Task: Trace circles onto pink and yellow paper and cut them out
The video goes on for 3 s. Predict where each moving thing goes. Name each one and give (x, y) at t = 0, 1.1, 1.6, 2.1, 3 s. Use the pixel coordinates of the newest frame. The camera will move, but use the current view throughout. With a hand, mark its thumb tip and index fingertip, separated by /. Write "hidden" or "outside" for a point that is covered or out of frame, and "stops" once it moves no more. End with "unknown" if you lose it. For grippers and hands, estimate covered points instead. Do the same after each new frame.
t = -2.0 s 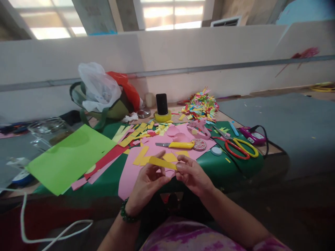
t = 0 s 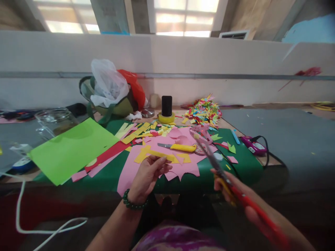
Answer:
scissors with red and yellow handles: hidden hidden (207, 198) (207, 197) (227, 151)
left hand: (170, 156)/(163, 158) (176, 160)/(172, 163) (176, 161)/(175, 164) (177, 160)/(176, 163) (172, 163)/(168, 162)

